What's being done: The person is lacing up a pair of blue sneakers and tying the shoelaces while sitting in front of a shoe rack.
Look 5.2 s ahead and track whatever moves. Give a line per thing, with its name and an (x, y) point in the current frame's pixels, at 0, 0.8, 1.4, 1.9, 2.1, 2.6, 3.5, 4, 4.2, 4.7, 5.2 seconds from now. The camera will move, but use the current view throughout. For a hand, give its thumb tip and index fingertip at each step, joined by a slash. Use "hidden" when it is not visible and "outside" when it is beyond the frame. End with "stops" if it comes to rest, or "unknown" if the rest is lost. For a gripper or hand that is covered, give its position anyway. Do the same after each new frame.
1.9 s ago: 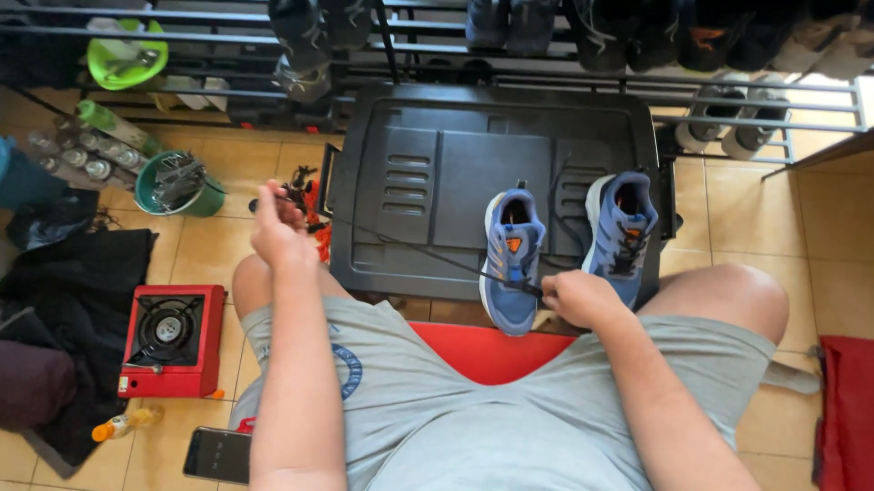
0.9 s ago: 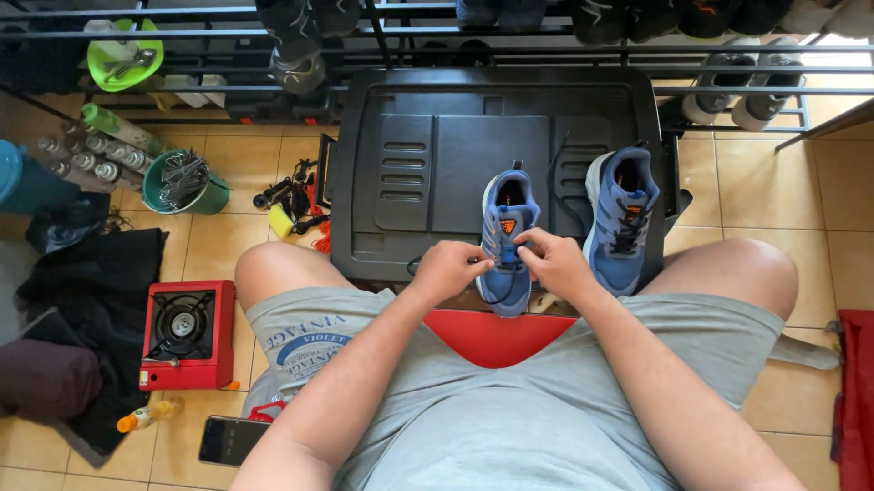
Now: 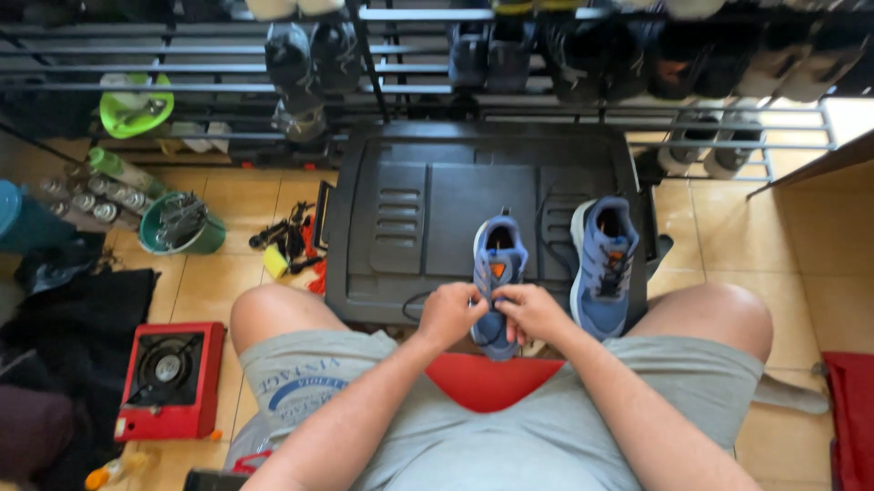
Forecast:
black shoelace: (493, 300) (493, 301) (494, 297) (489, 300) (492, 297) (501, 296) (490, 298) (502, 296) stops
left hand: (486, 300)/(476, 307) (487, 300)/(477, 311) (488, 299)/(469, 301) (492, 302)/(478, 266) (489, 308)/(494, 276) (487, 308)/(485, 290) (475, 300)/(482, 290) (467, 303)/(476, 294) (467, 294)/(481, 289) stops
right hand: (499, 305)/(488, 300) (498, 307)/(488, 300) (501, 297)/(488, 291) (493, 301)/(484, 302) (495, 301)/(487, 301) (519, 283)/(511, 279) (492, 298)/(484, 299) (680, 228)/(674, 229) (621, 232)/(619, 230) (593, 231)/(588, 235) (530, 271)/(532, 268)

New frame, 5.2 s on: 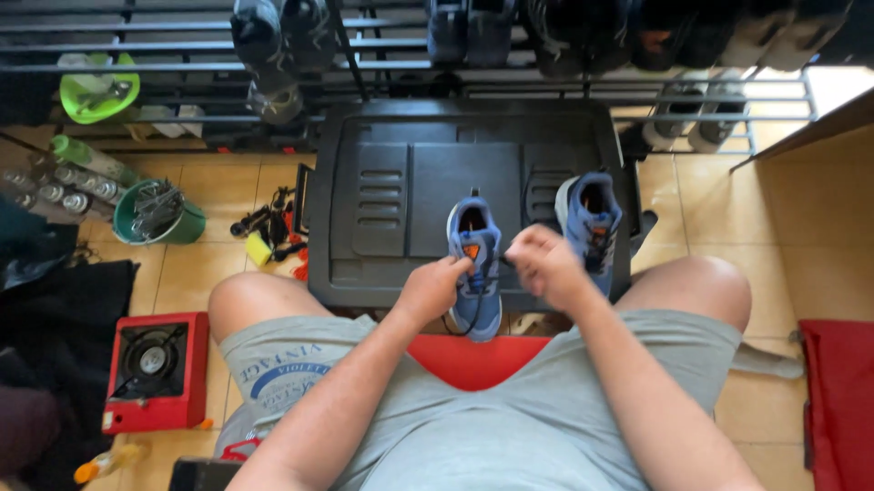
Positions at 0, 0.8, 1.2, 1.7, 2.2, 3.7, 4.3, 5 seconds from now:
left hand: (453, 278)/(468, 269) (454, 282)/(461, 278) (460, 280)/(467, 277) (457, 277)/(462, 269) (462, 274)/(461, 274) (321, 216)/(334, 231) (409, 249)/(392, 253) (485, 288)/(462, 222)
right hand: (512, 251)/(515, 248) (513, 235)/(519, 245) (604, 206)/(605, 207) (477, 283)/(474, 269) (488, 279)/(495, 283) (537, 246)/(541, 262) (569, 223)/(570, 209) (565, 222)/(563, 209)

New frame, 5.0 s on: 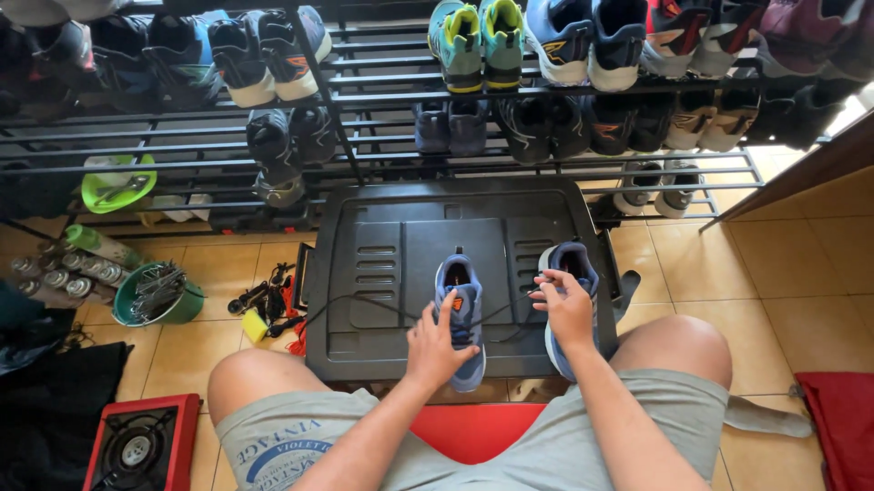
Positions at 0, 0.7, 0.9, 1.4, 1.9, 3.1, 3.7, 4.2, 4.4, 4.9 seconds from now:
left hand: (477, 352)/(451, 289) (468, 337)/(462, 333) (467, 330)/(461, 331) (470, 327)/(470, 328) (479, 332)/(477, 332) (482, 344)/(479, 347) (478, 336)/(486, 333) (475, 336)/(477, 331) (469, 332)/(473, 335) (436, 304)/(436, 300)
right hand: (546, 285)/(543, 274) (533, 296)/(532, 269) (523, 307)/(530, 268) (475, 330)/(467, 324) (476, 323)/(475, 320) (510, 295)/(502, 292) (486, 331)/(495, 343) (474, 342)/(482, 354) (479, 342)/(477, 352) (533, 306)/(534, 315)

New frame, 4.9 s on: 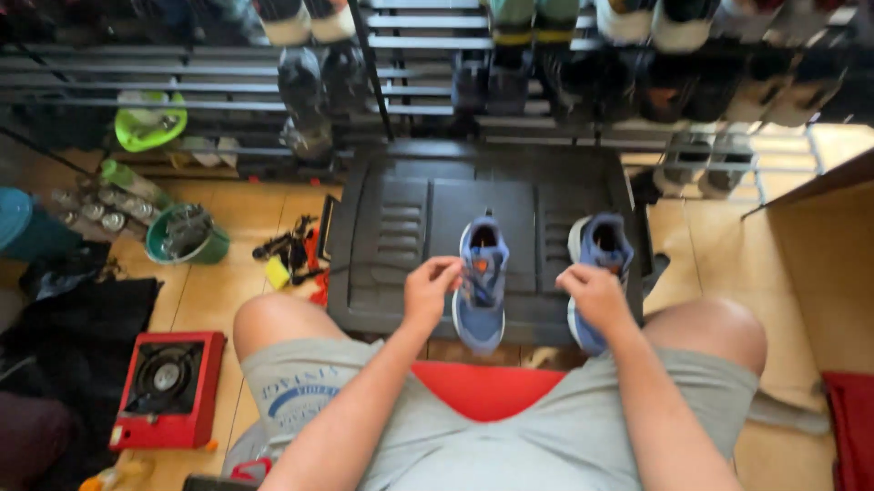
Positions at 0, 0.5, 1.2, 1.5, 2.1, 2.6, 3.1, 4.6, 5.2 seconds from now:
blue sneaker with orange tongue logo: (481, 282) (481, 282) (481, 282) (486, 280) (490, 285) (491, 285) (492, 286) (489, 291) (494, 295)
black shoelace: (483, 286) (494, 288) (487, 292) (486, 294) (488, 302) (492, 302) (497, 300) (493, 298) (484, 291)
left hand: (461, 265)/(461, 262) (489, 282)/(484, 268) (471, 274)/(453, 246) (487, 296)/(463, 262) (453, 287)/(449, 288) (485, 281)/(488, 273) (499, 293)/(498, 288) (496, 296)/(493, 291) (368, 219)/(372, 225)
right hand: (560, 276)/(561, 285) (537, 287)/(534, 263) (512, 285)/(512, 289) (510, 292)/(515, 295) (513, 292)/(514, 304) (515, 298)/(514, 311) (517, 296)/(518, 309) (504, 300)/(496, 280) (512, 302)/(514, 298)

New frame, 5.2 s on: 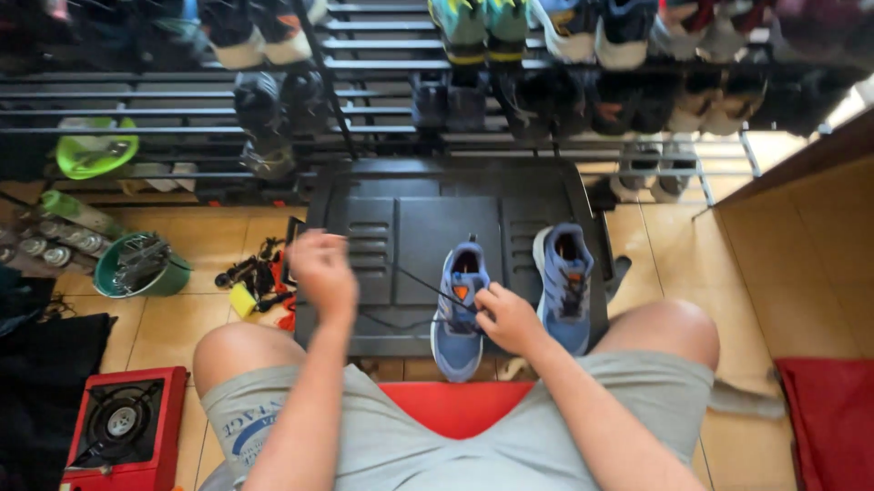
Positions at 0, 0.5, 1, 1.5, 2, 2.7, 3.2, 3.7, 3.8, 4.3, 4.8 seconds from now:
black shoelace: (451, 306) (459, 317) (466, 319) (467, 324) (445, 308) (447, 316) (472, 312) (461, 319) (459, 317) (444, 310) (451, 311)
left hand: (330, 240)/(335, 246) (453, 283)/(449, 258) (478, 313)/(465, 302) (468, 304)/(459, 306) (384, 256)/(388, 268) (391, 257)/(398, 277) (455, 329)/(447, 307) (456, 323)/(447, 329) (454, 311)/(452, 323) (365, 252)/(373, 258) (399, 282)/(383, 277)
right hand: (479, 314)/(481, 310) (485, 303)/(484, 307) (485, 309)/(473, 306) (483, 310)/(479, 313) (482, 309)/(476, 310) (470, 308)/(470, 307) (598, 248)/(595, 249) (471, 312)/(475, 298) (465, 320)/(463, 298) (459, 322)/(460, 318) (455, 325)/(460, 321)

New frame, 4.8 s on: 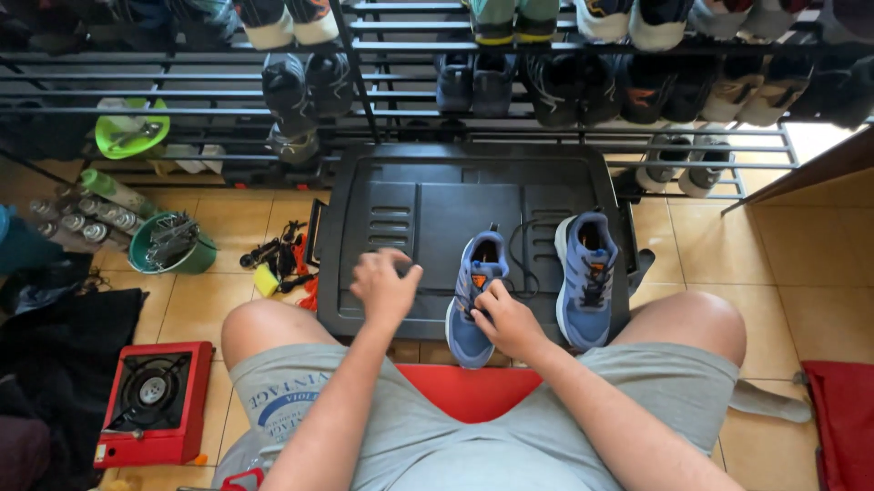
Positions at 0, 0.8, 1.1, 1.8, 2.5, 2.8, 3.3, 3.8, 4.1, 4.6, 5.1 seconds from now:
left hand: (419, 269)/(403, 264) (478, 281)/(476, 277) (375, 236)/(380, 234) (334, 236)/(327, 220) (463, 306)/(460, 302) (464, 306)/(459, 304) (471, 305)/(461, 304) (472, 305)/(462, 303) (472, 307)/(464, 306) (471, 309)/(464, 306) (477, 317)/(480, 283)
right hand: (473, 314)/(478, 310) (482, 309)/(484, 313) (503, 333)/(501, 332) (477, 338)/(471, 330) (478, 319)/(485, 321) (483, 308)/(479, 302) (484, 309)/(474, 304) stops

